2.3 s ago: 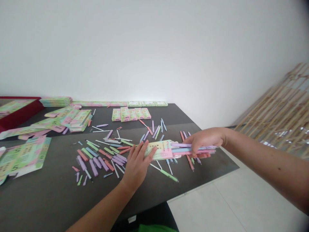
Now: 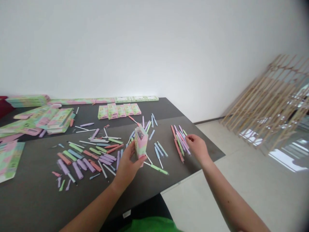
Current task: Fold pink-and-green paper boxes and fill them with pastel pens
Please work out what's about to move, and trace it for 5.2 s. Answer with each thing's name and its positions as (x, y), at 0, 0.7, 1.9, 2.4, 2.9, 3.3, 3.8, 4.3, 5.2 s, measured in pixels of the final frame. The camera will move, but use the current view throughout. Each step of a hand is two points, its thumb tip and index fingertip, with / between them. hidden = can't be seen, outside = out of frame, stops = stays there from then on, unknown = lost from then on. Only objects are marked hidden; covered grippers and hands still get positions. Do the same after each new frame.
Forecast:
pink-and-green paper box: (141, 143) hidden (148, 153) (148, 150) (151, 168) (155, 183) (147, 194) (149, 193) (150, 197)
right hand: (183, 139)/(182, 140) (182, 153)/(182, 154) (154, 148)/(153, 134) (141, 165)/(142, 138) (149, 162)/(143, 155) (153, 171)/(141, 167) (147, 174)/(153, 158) (149, 173)/(150, 166) (148, 175)/(149, 167)

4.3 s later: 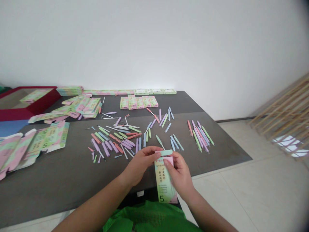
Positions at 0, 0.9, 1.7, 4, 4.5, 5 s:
pink-and-green paper box: (166, 177) (166, 181) (161, 211) (122, 103) stops
pink-and-green paper box: (54, 137) (54, 137) (54, 137) (54, 137) (55, 138) (93, 125)
left hand: (162, 153)/(163, 152) (161, 158)/(165, 159) (159, 182)/(159, 180) (110, 120)/(109, 113) (73, 140)/(44, 139) (96, 144)/(76, 131)
right hand: (165, 161)/(166, 155) (164, 163)/(165, 156) (162, 178)/(162, 179) unknown

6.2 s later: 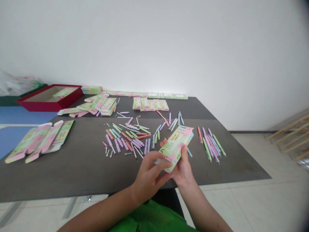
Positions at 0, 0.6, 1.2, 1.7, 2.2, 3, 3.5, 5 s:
pink-and-green paper box: (175, 147) (178, 149) (188, 148) (195, 148) (196, 152) (163, 133) (159, 134) (170, 144)
green pen: (220, 145) (220, 145) (220, 145) (220, 145) (220, 145) (220, 145) (216, 137) (233, 122)
left hand: (170, 175)/(170, 166) (168, 172)/(157, 154) (170, 170)/(162, 154) (171, 172)/(167, 154) (165, 164)/(165, 156) (165, 147)/(164, 140) (162, 147)/(161, 140) (162, 154)/(164, 145)
right hand: (184, 144)/(169, 142) (187, 149)/(174, 141) (191, 154)/(182, 139) (189, 160)/(185, 140) (176, 169)/(177, 146) (214, 148)/(213, 147) (214, 144)/(216, 145) (243, 147)/(231, 142)

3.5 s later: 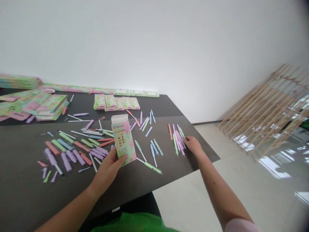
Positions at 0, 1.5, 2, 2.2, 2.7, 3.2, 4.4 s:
pink-and-green paper box: (124, 140) (138, 148) (147, 156) (137, 150) (118, 136) (119, 135) (133, 143)
purple and green pair of pens: (144, 124) (144, 124) (144, 124) (144, 124) (144, 124) (143, 127) (155, 107)
left hand: (129, 154)/(128, 145) (130, 162)/(133, 150) (136, 170)/(142, 157) (135, 168)/(139, 159) (125, 155)/(126, 146) (124, 152)/(125, 144) (131, 160)/(134, 151)
right hand: (182, 139)/(184, 139) (199, 145)/(189, 142) (161, 153)/(156, 141) (167, 135)/(164, 124) (146, 127)/(146, 124) (142, 128)/(142, 125) (153, 100)/(152, 106)

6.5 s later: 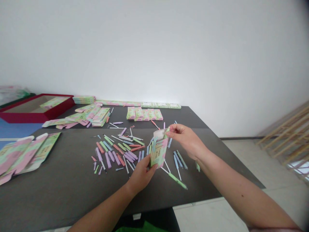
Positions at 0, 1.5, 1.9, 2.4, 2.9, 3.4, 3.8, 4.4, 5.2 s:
pink-and-green paper box: (159, 150) (148, 143) (149, 144) (155, 147) (160, 150) (162, 152) (157, 151) (162, 154) (160, 153)
blue pen: (174, 125) (174, 125) (172, 127) (175, 113) (190, 130) hidden (163, 132) hidden hidden
left hand: (157, 165)/(159, 156) (150, 157)/(150, 151) (150, 158)/(150, 151) (152, 161)/(154, 153) (153, 164)/(155, 155) (155, 165)/(158, 157) (156, 167)/(159, 159) (157, 167)/(161, 159) (161, 170)/(163, 160)
right hand: (166, 132)/(168, 132) (177, 130)/(180, 128) (175, 133)/(178, 131) (192, 121)/(188, 116) (205, 133)/(204, 135) (178, 136)/(177, 139) (173, 138)/(169, 134) (171, 133)/(175, 135) (163, 159)/(161, 140)

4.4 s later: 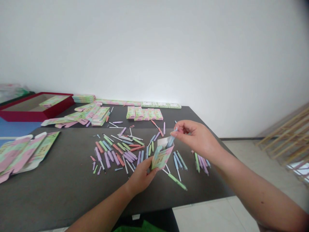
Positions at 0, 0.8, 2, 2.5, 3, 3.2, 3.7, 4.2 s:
pink-and-green paper box: (162, 154) (160, 154) (190, 188) (197, 188) (196, 197) (194, 199) (180, 157) (163, 138)
purple pen: (164, 128) (164, 128) hidden (185, 143) (192, 164) (196, 170) (176, 127) hidden
right hand: (171, 133)/(175, 136) (163, 160)/(161, 140) (195, 182)/(199, 166) (202, 192)/(206, 172) (201, 202)/(202, 177) (198, 203)/(198, 177) (182, 154)/(181, 139) (165, 131)/(169, 119)

